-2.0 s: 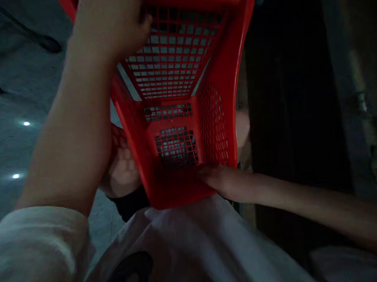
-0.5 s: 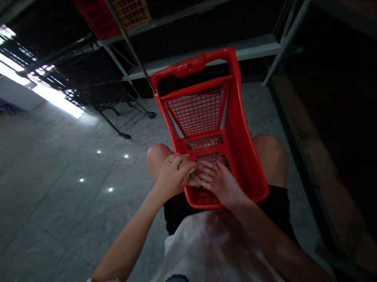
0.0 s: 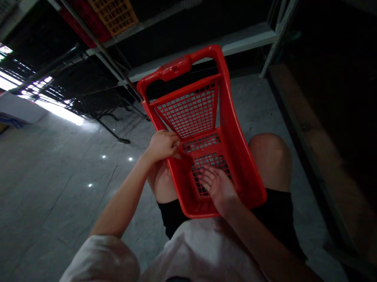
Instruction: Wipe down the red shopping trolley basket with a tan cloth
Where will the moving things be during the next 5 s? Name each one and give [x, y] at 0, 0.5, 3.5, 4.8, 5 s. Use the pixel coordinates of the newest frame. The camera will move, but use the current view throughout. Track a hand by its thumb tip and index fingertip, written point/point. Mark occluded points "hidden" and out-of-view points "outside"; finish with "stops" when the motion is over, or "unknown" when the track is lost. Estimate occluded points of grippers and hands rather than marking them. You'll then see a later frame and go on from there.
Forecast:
red shopping trolley: [201, 133] [199, 129] [199, 132] [188, 119] [184, 117]
tan cloth: [176, 149] [177, 148] [171, 141] [190, 143] [172, 129]
left hand: [177, 146]/[176, 147] [174, 147]/[176, 151] [169, 151]/[176, 149] [183, 133]/[185, 135] [167, 120]/[172, 124]
right hand: [212, 168]/[206, 167] [209, 170]/[204, 171] [217, 169]/[216, 169] [212, 153]/[208, 152] [205, 155]/[202, 154]

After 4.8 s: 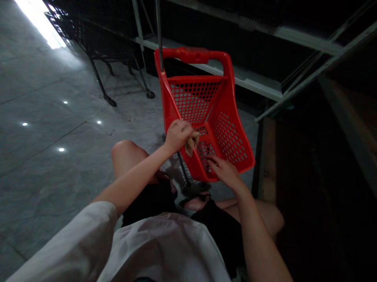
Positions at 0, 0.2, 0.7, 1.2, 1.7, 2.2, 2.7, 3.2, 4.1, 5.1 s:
red shopping trolley: [203, 121] [202, 118] [200, 118] [206, 111] [211, 114] [213, 112] [214, 109] [218, 106] [208, 101] [205, 99]
tan cloth: [192, 143] [183, 120] [202, 149] [195, 120] [220, 141] [183, 115] [241, 148] [222, 132] [220, 145] [212, 150]
left hand: [192, 131]/[191, 133] [185, 111]/[185, 116] [203, 139]/[202, 142] [198, 109]/[195, 112] [197, 121]/[196, 112] [177, 103]/[175, 106] [193, 114]/[184, 112] [211, 117]/[201, 116] [221, 135]/[215, 137] [212, 140]/[205, 139]
right hand: [207, 161]/[202, 158] [201, 160]/[197, 157] [206, 158]/[203, 152] [233, 141]/[230, 140] [228, 145]/[228, 138] [188, 117]/[191, 111] [249, 150]/[246, 147] [228, 134]/[224, 134] [222, 145]/[219, 146] [212, 150]/[216, 133]

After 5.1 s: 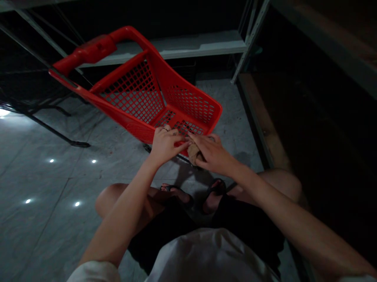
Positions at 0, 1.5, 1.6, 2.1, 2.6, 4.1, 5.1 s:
red shopping trolley: [154, 102] [138, 108] [139, 107] [159, 116] [200, 114] [198, 118] [201, 117]
tan cloth: [195, 154] [173, 156] [178, 152] [164, 185] [198, 160] [236, 120] [249, 109]
left hand: [189, 142]/[183, 143] [174, 168]/[161, 160] [173, 170]/[160, 162] [143, 172]/[135, 173] [178, 169]/[173, 167] [154, 147]/[149, 149] [170, 164]/[165, 164]
right hand: [195, 153]/[189, 133] [173, 150]/[171, 150] [182, 147]/[178, 148] [166, 183]/[161, 179] [204, 155]/[193, 154] [242, 115]/[234, 115] [252, 115]/[250, 103]

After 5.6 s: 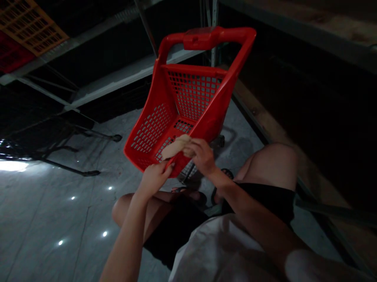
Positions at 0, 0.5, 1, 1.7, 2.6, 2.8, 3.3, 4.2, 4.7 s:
red shopping trolley: [184, 110] [184, 103] [184, 108] [183, 109] [176, 111] [173, 110] [166, 107] [162, 123] [155, 118]
tan cloth: [177, 146] [187, 168] [197, 151] [211, 126] [204, 125] [203, 125] [188, 132] [198, 95] [182, 119]
left hand: [171, 164]/[168, 170] [175, 152]/[176, 163] [174, 160]/[177, 167] [177, 162]/[179, 173] [180, 161]/[178, 167] [182, 154]/[180, 163] [170, 150]/[170, 157] [188, 111]/[190, 108] [176, 110]/[177, 109]
right hand: [192, 148]/[185, 145] [179, 171]/[175, 161] unknown

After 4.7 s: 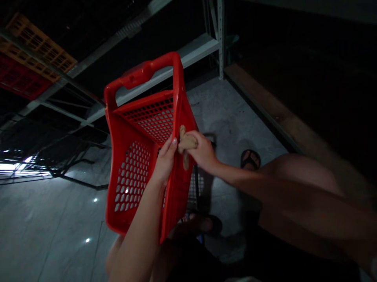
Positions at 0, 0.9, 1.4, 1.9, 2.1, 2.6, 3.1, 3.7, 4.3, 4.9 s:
red shopping trolley: [153, 149] [149, 147] [149, 142] [151, 139] [150, 139] [150, 137] [146, 136] [144, 150] [145, 151] [131, 153]
tan cloth: [187, 145] [189, 127] [188, 145] [181, 172] [180, 180] [179, 161] [177, 143] [181, 126] [182, 148] [161, 193]
left hand: [178, 138]/[180, 133] [174, 143]/[176, 136] [173, 141]/[175, 134] [171, 137]/[174, 130] [168, 135]/[171, 128] [167, 132]/[171, 127] [164, 130]/[169, 126] [169, 138]/[171, 126] [178, 147]/[176, 121] [155, 196]/[156, 179]
right hand: [188, 146]/[185, 138] [188, 131]/[186, 124] [188, 129]/[187, 130] [181, 178]/[177, 169] [177, 179]/[178, 173] [177, 168]/[176, 162] [174, 139]/[175, 131] [180, 127]/[178, 116] [178, 144]/[178, 136] [162, 175]/[159, 174]

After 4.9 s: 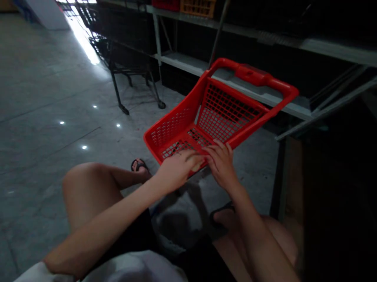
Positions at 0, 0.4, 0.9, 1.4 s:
red shopping trolley: [209, 121] [205, 127] [205, 130] [213, 136]
tan cloth: [197, 164] [199, 159] [202, 154] [204, 149]
left hand: [191, 161]/[203, 153] [171, 163]/[173, 167] [201, 172]/[202, 171] [204, 142]/[207, 145]
right hand: [209, 155]/[203, 151] [216, 155]/[214, 165] [198, 152]/[198, 149] [223, 171]/[220, 172]

